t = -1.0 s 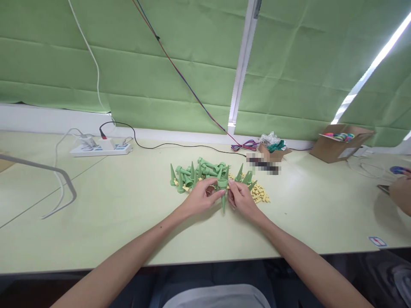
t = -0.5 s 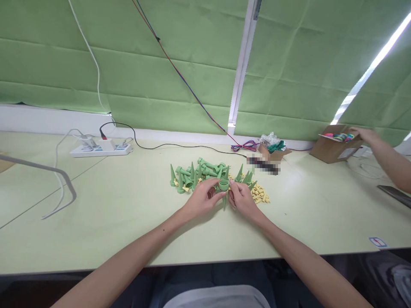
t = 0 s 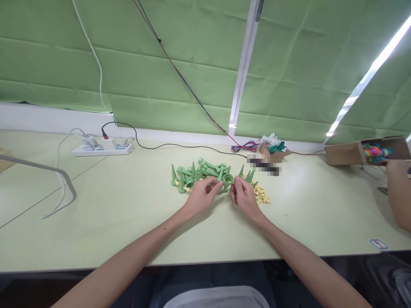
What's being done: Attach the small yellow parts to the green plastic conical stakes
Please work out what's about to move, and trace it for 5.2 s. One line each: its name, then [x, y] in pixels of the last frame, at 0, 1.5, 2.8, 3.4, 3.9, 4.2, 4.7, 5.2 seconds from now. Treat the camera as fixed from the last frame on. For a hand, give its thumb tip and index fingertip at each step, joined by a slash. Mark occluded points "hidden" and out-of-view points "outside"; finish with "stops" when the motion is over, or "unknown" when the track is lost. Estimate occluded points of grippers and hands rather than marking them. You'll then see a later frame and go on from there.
green plastic conical stake: [227, 182] [224, 187] [225, 180] [222, 187] [222, 192] [223, 192] [224, 189] [225, 184]
left hand: [224, 183]/[220, 192] [227, 190]/[219, 199] [223, 190]/[226, 185] [222, 179]/[222, 200] [225, 184]/[219, 198] [228, 193]/[217, 197] [228, 195]/[223, 193] [220, 178]/[220, 189]
right hand: [235, 178]/[234, 193] [230, 183]/[233, 198] [230, 180]/[231, 197] [228, 183]/[230, 198] [229, 185]/[230, 198] [230, 184]/[232, 199] [230, 182]/[234, 203] [232, 180]/[231, 196]

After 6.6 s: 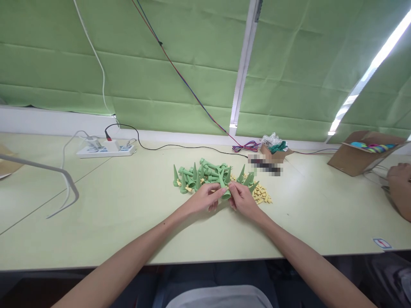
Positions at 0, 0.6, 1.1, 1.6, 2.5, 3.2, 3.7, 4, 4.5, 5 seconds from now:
small yellow valve part: hidden [228, 185] hidden hidden hidden hidden [225, 193] stops
left hand: [228, 189]/[219, 199] [227, 196]/[219, 198] [225, 195]/[227, 198] [227, 196]/[219, 202] [230, 192]/[225, 199] [228, 187]/[225, 192] [225, 186]/[223, 199] stops
right hand: [229, 184]/[232, 197] [228, 183]/[234, 202] [228, 184]/[238, 204] [227, 186]/[236, 202] [229, 186]/[235, 200] [226, 185]/[233, 199] [218, 195]/[232, 204] stops

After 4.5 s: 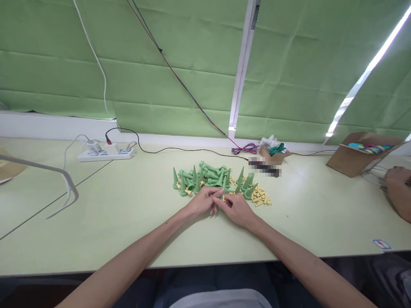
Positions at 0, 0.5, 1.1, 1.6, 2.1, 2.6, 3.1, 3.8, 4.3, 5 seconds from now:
green plastic conical stake: [223, 187] [221, 186] [221, 188] [221, 190] [215, 195] [212, 202] [211, 207] stops
small yellow valve part: [224, 198] [224, 197] [223, 200] [223, 199] [221, 197] [219, 199] [217, 207] stops
left hand: [226, 191]/[223, 203] [226, 188]/[224, 201] [227, 192]/[222, 204] [226, 190]/[220, 203] [226, 188]/[219, 198] [218, 191]/[215, 187] [211, 197]/[212, 192] [215, 196]/[213, 194] [211, 186]/[211, 188] [205, 193]/[206, 198]
right hand: [216, 199]/[231, 209] [216, 199]/[233, 209] [215, 201]/[234, 210] [215, 201]/[234, 210] [216, 199]/[232, 209] [228, 185]/[227, 196] [226, 186]/[226, 198] stops

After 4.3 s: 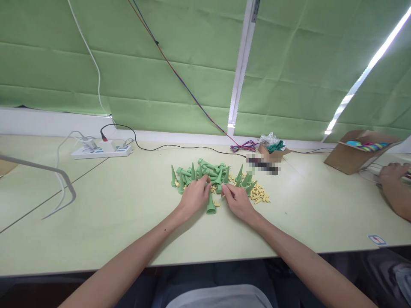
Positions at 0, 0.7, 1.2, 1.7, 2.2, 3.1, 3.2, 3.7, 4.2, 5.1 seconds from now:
left hand: [210, 184]/[210, 186] [203, 191]/[204, 196] [201, 192]/[204, 197] [203, 189]/[204, 193] [216, 187]/[216, 187] [222, 186]/[217, 189] [222, 185]/[216, 188] [222, 185]/[218, 189] [221, 184]/[218, 189] [220, 182]/[217, 191]
right hand: [223, 186]/[224, 198] [223, 186]/[224, 199] [222, 186]/[224, 200] [222, 187]/[225, 200] [221, 187]/[223, 198] [221, 192]/[218, 191] [221, 192]/[218, 191] [221, 191]/[219, 191] [222, 188]/[220, 190] [223, 186]/[222, 189]

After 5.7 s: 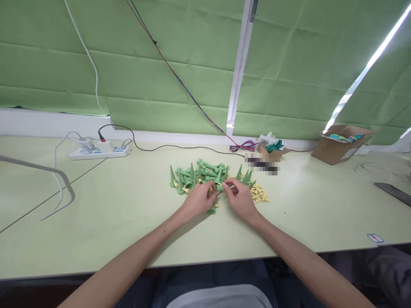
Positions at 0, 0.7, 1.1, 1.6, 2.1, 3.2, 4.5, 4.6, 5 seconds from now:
green plastic conical stake: [211, 208] [210, 206] [210, 202] [209, 196] [208, 192] [211, 192] stops
small yellow valve part: [216, 205] [217, 206] [216, 202] [215, 194] hidden [217, 192] stops
left hand: [218, 192]/[215, 194] [216, 196]/[214, 201] [215, 191]/[215, 195] [211, 183]/[214, 184] [210, 183]/[212, 183] [217, 186]/[221, 184] [219, 192]/[222, 188] stops
right hand: [224, 185]/[223, 187] [224, 185]/[223, 188] [224, 186]/[223, 188] [222, 188]/[220, 190] [223, 189]/[222, 192] [222, 188]/[221, 192] [223, 184]/[228, 197] stops

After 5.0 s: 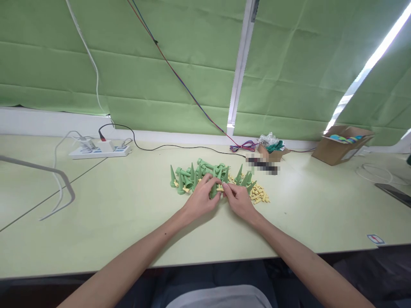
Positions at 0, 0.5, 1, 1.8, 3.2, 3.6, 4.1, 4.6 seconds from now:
right hand: [224, 184]/[226, 198] [222, 186]/[222, 192] [221, 189]/[222, 194] [222, 185]/[224, 194] [222, 186]/[222, 191] [221, 189]/[220, 191] [222, 187]/[224, 195] [222, 186]/[226, 196]

